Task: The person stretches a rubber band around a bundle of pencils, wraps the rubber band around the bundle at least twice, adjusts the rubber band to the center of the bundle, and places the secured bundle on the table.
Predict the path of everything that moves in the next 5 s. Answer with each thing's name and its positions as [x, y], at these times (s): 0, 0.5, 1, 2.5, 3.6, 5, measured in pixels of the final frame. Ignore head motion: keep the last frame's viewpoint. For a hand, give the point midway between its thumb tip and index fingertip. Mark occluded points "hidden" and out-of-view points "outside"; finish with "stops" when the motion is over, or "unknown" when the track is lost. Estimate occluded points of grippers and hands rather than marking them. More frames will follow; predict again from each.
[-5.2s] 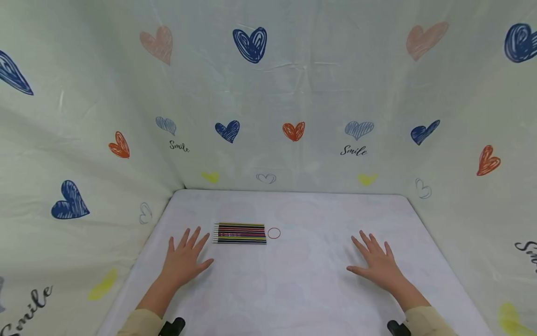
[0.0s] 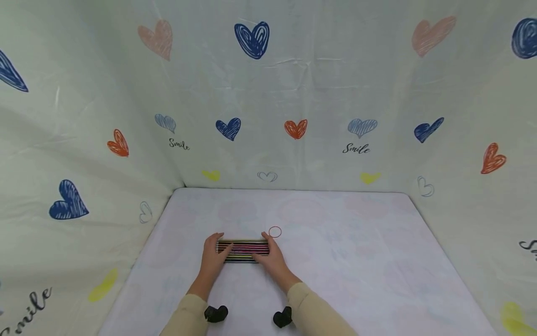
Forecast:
bundle of colored pencils: [243, 251] [242, 252] [243, 255] [245, 260] [257, 262] [264, 256]
left hand: [223, 242] [231, 251] [229, 256] [234, 268] [246, 274] [257, 274]
right hand: [254, 245] [248, 259] [249, 257] [250, 268] [263, 273] [275, 258]

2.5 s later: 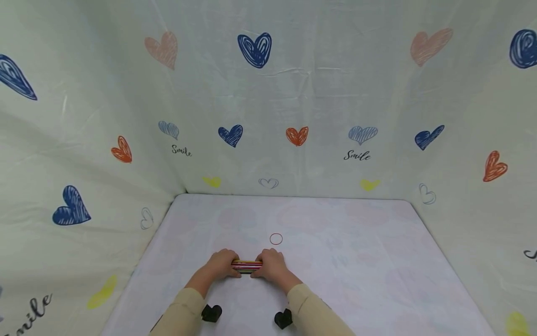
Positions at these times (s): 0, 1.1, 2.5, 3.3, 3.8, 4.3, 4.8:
bundle of colored pencils: [246, 267] [259, 269] [265, 263] [267, 258] stops
left hand: [235, 274] [247, 281] [258, 281] [262, 276] [263, 275] [263, 273] [265, 270]
right hand: [250, 274] [264, 281] [276, 265] [279, 251] [279, 248] [280, 245] [282, 249]

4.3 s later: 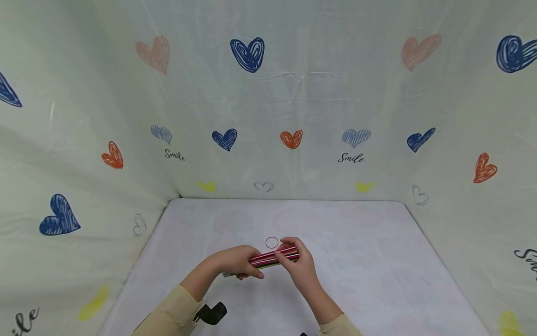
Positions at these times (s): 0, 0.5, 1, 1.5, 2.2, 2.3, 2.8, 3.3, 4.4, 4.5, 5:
bundle of colored pencils: [263, 261] [264, 260] [262, 262] [250, 265] [239, 263] [239, 262] [240, 265] [243, 266] [246, 265] stops
red rubber band: [272, 243] [272, 243] [272, 243] [272, 243] [272, 243] [272, 243] [280, 244] [281, 245] [292, 253] [293, 253] [298, 253]
left hand: [259, 278] [261, 274] [257, 275] [241, 279] [233, 277] [234, 278] [234, 279] [236, 280] [240, 280] [240, 280] [244, 281]
right hand: [275, 249] [277, 254] [275, 257] [274, 263] [269, 251] [268, 252] [273, 249] [275, 248] [287, 251] [287, 251] [292, 251]

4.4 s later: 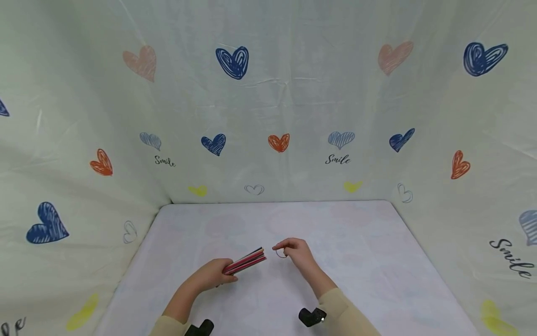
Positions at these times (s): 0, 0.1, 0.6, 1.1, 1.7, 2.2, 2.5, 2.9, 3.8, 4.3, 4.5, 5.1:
bundle of colored pencils: [237, 266] [237, 266] [241, 265] [246, 265] [250, 261] [256, 261] [257, 261] [257, 258] [254, 252] [257, 252] [257, 249] [264, 240]
red rubber band: [281, 252] [282, 252] [286, 252] [294, 250] [292, 250] [283, 254] [282, 257] [281, 258] [276, 259] [274, 257] [274, 256] [278, 251]
left hand: [231, 281] [232, 281] [235, 282] [239, 281] [244, 276] [250, 276] [248, 274] [247, 272] [249, 266] [255, 268] [255, 264] [264, 255]
right hand: [277, 252] [277, 251] [282, 251] [290, 245] [282, 254] [273, 258] [272, 261] [274, 265] [268, 280] [263, 273] [263, 269] [269, 251]

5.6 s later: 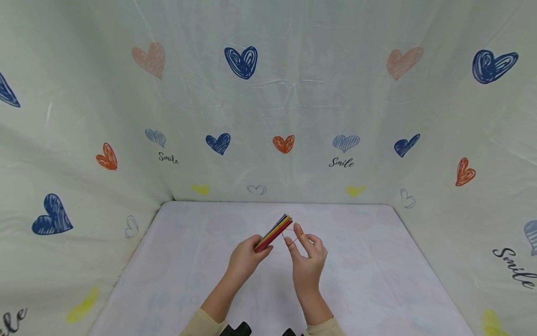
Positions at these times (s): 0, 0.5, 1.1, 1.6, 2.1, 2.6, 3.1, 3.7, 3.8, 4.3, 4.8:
bundle of colored pencils: [267, 240] [265, 251] [263, 261] [263, 264] [263, 265] [265, 263] [271, 262] [270, 262] [270, 262] [272, 262] [278, 265]
red rubber band: [289, 238] [292, 245] [291, 257] [284, 265] [284, 266] [283, 264] [286, 263] [285, 262] [285, 261] [285, 262] [290, 265]
left hand: [267, 251] [262, 261] [259, 271] [256, 271] [255, 270] [255, 267] [264, 268] [263, 268] [262, 268] [266, 269] [276, 274]
right hand: [288, 235] [291, 243] [287, 257] [285, 265] [284, 269] [281, 266] [280, 264] [284, 265] [283, 265] [281, 266] [287, 268]

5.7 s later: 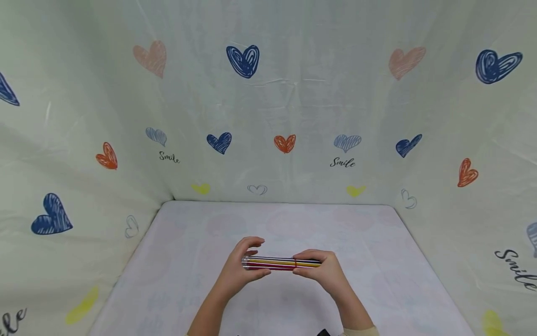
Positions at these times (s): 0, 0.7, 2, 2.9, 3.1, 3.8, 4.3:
bundle of colored pencils: [281, 264] [279, 267] [266, 258] [267, 261] [269, 261] [273, 265] [274, 267]
red rubber band: [295, 264] [294, 266] [281, 257] [284, 261] [285, 260] [286, 266] [285, 267]
left hand: [265, 258] [270, 272] [261, 263] [264, 269] [266, 268] [273, 272] [270, 274]
right hand: [291, 267] [291, 269] [273, 263] [278, 268] [276, 268] [273, 274] [282, 271]

